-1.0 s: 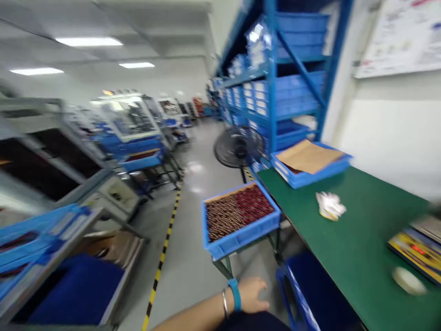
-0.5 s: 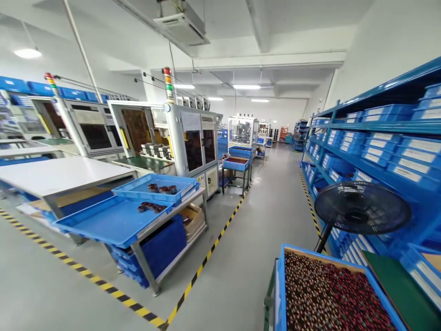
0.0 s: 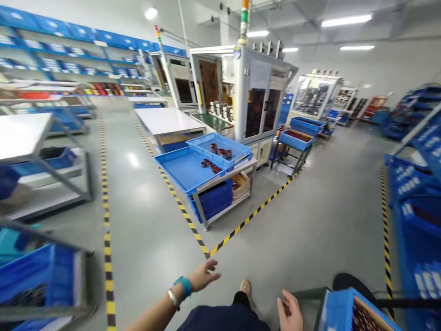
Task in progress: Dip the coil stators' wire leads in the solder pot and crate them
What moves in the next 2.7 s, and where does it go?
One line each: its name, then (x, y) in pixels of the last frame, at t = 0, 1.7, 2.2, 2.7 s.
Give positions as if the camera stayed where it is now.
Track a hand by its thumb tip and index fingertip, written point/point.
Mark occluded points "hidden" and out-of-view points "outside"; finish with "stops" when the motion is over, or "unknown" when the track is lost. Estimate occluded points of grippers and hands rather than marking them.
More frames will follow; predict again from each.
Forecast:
blue tray with a row of stators: (187, 168) (193, 174) (142, 186) (91, 306)
right hand: (280, 299)/(281, 295) (176, 194)/(183, 194) (118, 257)/(119, 253) outside

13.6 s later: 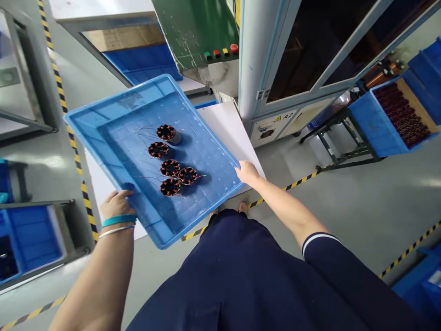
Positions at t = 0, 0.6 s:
light blue tray with five stators: (160, 158) (190, 164)
right hand: (237, 168)/(239, 169) (246, 180)/(239, 174)

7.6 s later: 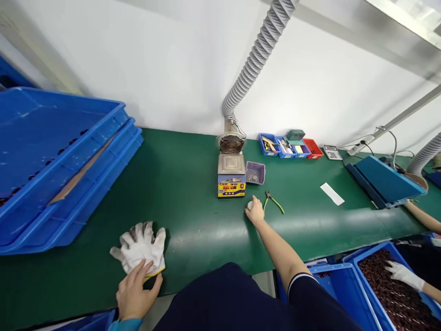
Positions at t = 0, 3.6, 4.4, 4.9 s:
white work glove with yellow cuff: (141, 250) hidden hidden (258, 255)
small round white container: (250, 205) (262, 194) stops
right hand: (247, 209)/(253, 196) outside/(232, 312) (261, 282)/(259, 272) (273, 279)/(265, 278)

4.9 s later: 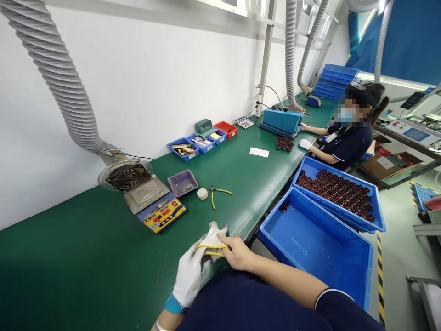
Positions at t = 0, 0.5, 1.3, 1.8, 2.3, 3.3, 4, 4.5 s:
white work glove with yellow cuff: (214, 242) (236, 196) (232, 209) (231, 209) (231, 208) (234, 192) (251, 173) (251, 173)
white and yellow paper slip: (259, 152) (259, 152) (248, 154) stops
black pen: hidden hidden hidden hidden (207, 136) (263, 159) (266, 152) (263, 150)
left hand: (207, 243)/(211, 236) (237, 207)/(243, 198) (233, 213)/(238, 209) unknown
right hand: (222, 248)/(216, 253) (258, 186)/(258, 182) (247, 161)/(248, 155) (217, 144)/(216, 140) (208, 136)/(208, 138) (261, 155)/(260, 154) (262, 147)/(258, 151) (257, 148)/(258, 152)

